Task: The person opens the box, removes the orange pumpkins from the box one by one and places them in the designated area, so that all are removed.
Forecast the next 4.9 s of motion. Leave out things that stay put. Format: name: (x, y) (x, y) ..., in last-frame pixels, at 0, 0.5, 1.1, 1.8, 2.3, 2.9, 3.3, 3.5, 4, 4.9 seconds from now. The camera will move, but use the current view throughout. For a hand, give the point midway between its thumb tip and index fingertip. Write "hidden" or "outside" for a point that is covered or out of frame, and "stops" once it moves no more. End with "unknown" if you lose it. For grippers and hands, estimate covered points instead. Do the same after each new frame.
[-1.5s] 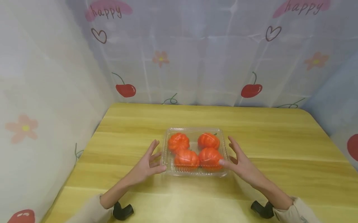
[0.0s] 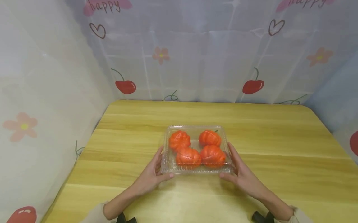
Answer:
clear plastic clamshell box: (197, 150) (198, 150) (198, 149) (198, 148) (197, 141) stops
right hand: (224, 156) (226, 156) (226, 156) (227, 155) (224, 156) (224, 153) (222, 135) (216, 131) (208, 131) (209, 134)

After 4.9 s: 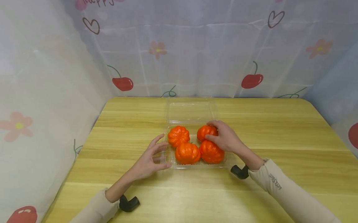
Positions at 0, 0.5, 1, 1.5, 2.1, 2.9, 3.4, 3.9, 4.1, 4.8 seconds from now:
small orange pumpkin: (208, 134) (207, 134) (206, 131) (210, 128) (215, 128) (223, 130) (230, 131) (239, 132) (244, 130) (243, 134)
right hand: (208, 131) (208, 129) (210, 128) (214, 127) (219, 128) (227, 133) (233, 136) (241, 133) (244, 133) (246, 131)

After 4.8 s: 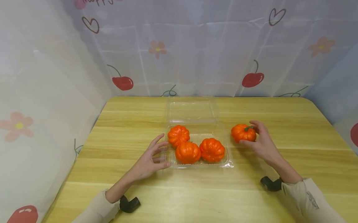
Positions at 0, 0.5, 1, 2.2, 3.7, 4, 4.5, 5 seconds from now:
right hand: (247, 131) (246, 134) (247, 133) (213, 143) (207, 146) (207, 147) (209, 146) (211, 146)

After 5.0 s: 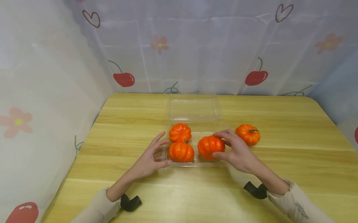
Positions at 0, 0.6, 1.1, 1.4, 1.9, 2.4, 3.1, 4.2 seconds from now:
small orange pumpkin: (211, 147) (217, 145) (223, 144) (228, 144) (235, 146) (242, 147) (257, 144) (278, 138)
right hand: (213, 145) (221, 144) (226, 146) (231, 146) (238, 146) (246, 148) (259, 143) (281, 133)

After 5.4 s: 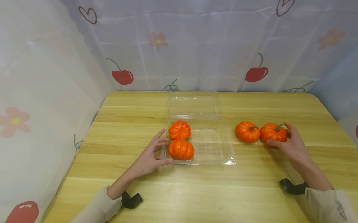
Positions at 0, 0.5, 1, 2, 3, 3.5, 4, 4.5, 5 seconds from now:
small orange pumpkin: (181, 150) (181, 150) (181, 150) (181, 149) (183, 150) (185, 149) (186, 147) (193, 147) (200, 146)
right hand: (277, 130) (268, 136) (224, 146) (180, 142) (182, 145) (183, 145) (185, 146) (193, 146) (200, 147)

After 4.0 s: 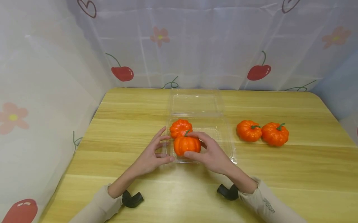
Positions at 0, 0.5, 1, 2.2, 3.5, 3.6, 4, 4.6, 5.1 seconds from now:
small orange pumpkin: (187, 146) (194, 145) (202, 145) (224, 148) (250, 154) (252, 154) (257, 153) stops
right hand: (186, 145) (195, 145) (201, 146) (228, 148) (253, 152) (256, 152) (262, 149) stops

